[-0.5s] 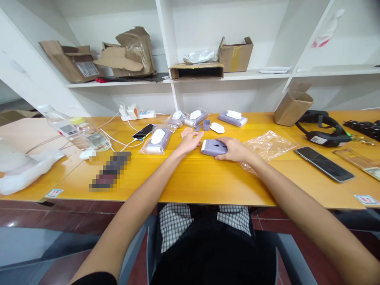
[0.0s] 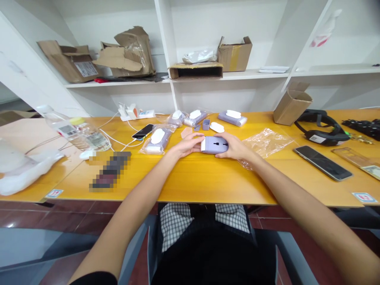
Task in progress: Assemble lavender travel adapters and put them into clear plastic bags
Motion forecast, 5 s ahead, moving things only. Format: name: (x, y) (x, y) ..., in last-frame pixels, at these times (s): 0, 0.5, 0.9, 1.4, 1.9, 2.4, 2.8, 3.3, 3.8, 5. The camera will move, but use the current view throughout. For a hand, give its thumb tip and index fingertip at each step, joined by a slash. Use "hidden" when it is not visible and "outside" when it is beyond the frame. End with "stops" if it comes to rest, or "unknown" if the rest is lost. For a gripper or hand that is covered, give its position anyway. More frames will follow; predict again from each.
translucent pinkish cap: (186, 131) (186, 131) (186, 131) (186, 131) (186, 131) (186, 131) (188, 132) (191, 132) (195, 141) (200, 145)
empty clear plastic bag: (264, 146) (264, 146) (264, 146) (280, 151) (297, 161) (297, 162) (297, 162) (297, 162) (305, 163) (310, 166)
left hand: (206, 138)/(205, 136) (201, 143)/(203, 134) (205, 146)/(204, 138) (198, 142)/(201, 137) (197, 151)/(198, 143) (194, 149)/(194, 142) (192, 139)/(186, 125) (193, 137)/(189, 129) (198, 152)/(195, 143) (200, 155)/(204, 138)
right hand: (216, 156)/(213, 137) (219, 157)/(214, 139) (215, 156)/(213, 137) (233, 154)/(226, 143) (224, 145)/(223, 138) (224, 145)/(223, 139) (224, 146)/(222, 138) (217, 154)/(217, 136) (222, 149)/(221, 134) (222, 152)/(220, 135)

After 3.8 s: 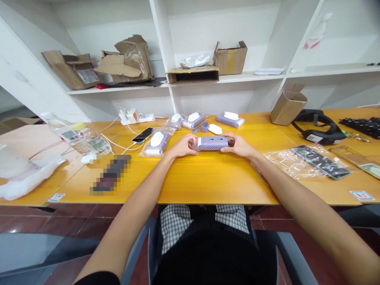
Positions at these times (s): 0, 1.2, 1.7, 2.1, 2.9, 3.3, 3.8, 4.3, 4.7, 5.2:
lavender adapter body: (213, 142) (213, 146) (213, 146) (213, 145) (209, 143) (209, 143) (209, 143) (209, 143) (206, 157) (208, 159)
translucent pinkish cap: (194, 143) (198, 147) (199, 148) (199, 146) (197, 143) (197, 143) (197, 143) (197, 143) (193, 161) (196, 164)
empty clear plastic bag: (301, 162) (305, 165) (305, 165) (305, 165) (305, 165) (305, 165) (305, 165) (297, 161) (291, 159) (291, 160)
left hand: (197, 154)/(194, 145) (198, 157)/(202, 140) (200, 159)/(203, 140) (200, 156)/(201, 136) (192, 143)/(191, 137) (193, 143)/(192, 137) (193, 143)/(193, 136) (193, 137)/(193, 130) (195, 134)/(195, 131) (197, 140)/(197, 139)
right hand: (220, 150)/(219, 135) (221, 154)/(218, 137) (220, 155)/(217, 139) (218, 154)/(217, 138) (226, 143)/(226, 138) (226, 143)/(226, 138) (225, 143)/(225, 138) (225, 139)/(218, 129) (219, 155)/(212, 150) (216, 150)/(214, 147)

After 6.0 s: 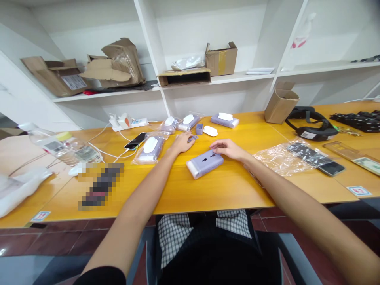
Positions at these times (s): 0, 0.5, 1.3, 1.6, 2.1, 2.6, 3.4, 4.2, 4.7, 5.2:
small lavender plate: (192, 139) (191, 145) (194, 148) (195, 148) (196, 148) (202, 148) (207, 148) stops
metal coil spring: hidden (194, 136) (201, 136) (210, 140) (220, 132) (220, 137) (226, 137) stops
left hand: (194, 140)/(194, 136) (189, 145)/(191, 143) (191, 136)/(191, 134) (211, 142)/(206, 139) (199, 148)/(198, 139) (202, 152)/(201, 148) (209, 152)/(209, 149) (209, 151)/(207, 149) (209, 151)/(208, 148) (209, 151)/(211, 146)
right hand: (213, 152)/(210, 149) (212, 151)/(210, 149) (212, 147)/(208, 139) (213, 146)/(210, 136) (215, 140)/(213, 138) (213, 139)/(216, 141) (212, 145)/(215, 144) (213, 145)/(215, 144) (214, 145)/(215, 147) (213, 144)/(219, 150)

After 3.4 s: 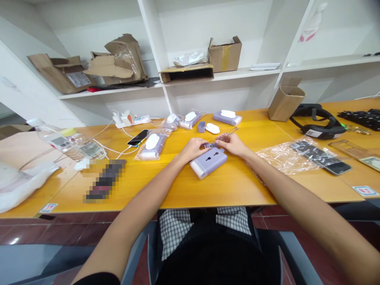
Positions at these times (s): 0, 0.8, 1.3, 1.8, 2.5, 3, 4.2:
right hand: (214, 142)/(216, 142) (214, 142)/(216, 141) (215, 143)/(217, 145) (215, 141)/(221, 147) (215, 142)/(218, 146) (215, 141)/(223, 148) (215, 145)/(212, 144)

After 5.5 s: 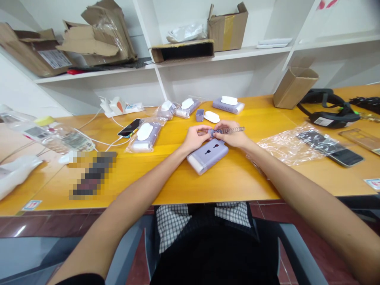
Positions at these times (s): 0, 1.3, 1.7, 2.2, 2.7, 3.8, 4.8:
metal coil spring: (229, 131) (226, 131) (228, 130) (217, 131) (213, 122) (211, 131) (210, 131)

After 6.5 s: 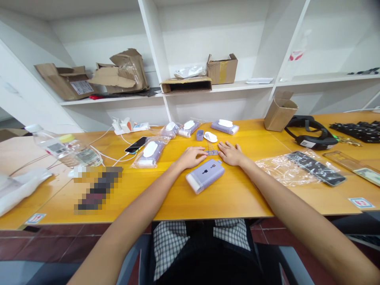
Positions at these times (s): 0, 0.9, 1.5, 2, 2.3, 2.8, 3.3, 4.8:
small lavender plate: (212, 153) (210, 152) (210, 152) (209, 153) (206, 152) (223, 145) (224, 151) (220, 155)
metal coil spring: (211, 147) (211, 147) (211, 147) (201, 157) (195, 162) (208, 159) (221, 155) (217, 157)
empty clear plastic bag: (292, 169) (292, 169) (292, 169) (292, 169) (276, 165) (284, 168) stops
left hand: (206, 157)/(208, 155) (202, 152)/(201, 146) (205, 141)/(204, 135) (199, 144)/(196, 134) (201, 143)/(196, 132) (196, 133)/(195, 132) (197, 135)/(195, 132) (203, 138)/(197, 135)
right hand: (218, 151)/(216, 146) (216, 152)/(215, 146) (216, 152)/(212, 148) (215, 154)/(211, 145) (207, 157)/(205, 151) (224, 141)/(228, 145) (222, 147)/(230, 146) (219, 150)/(226, 147)

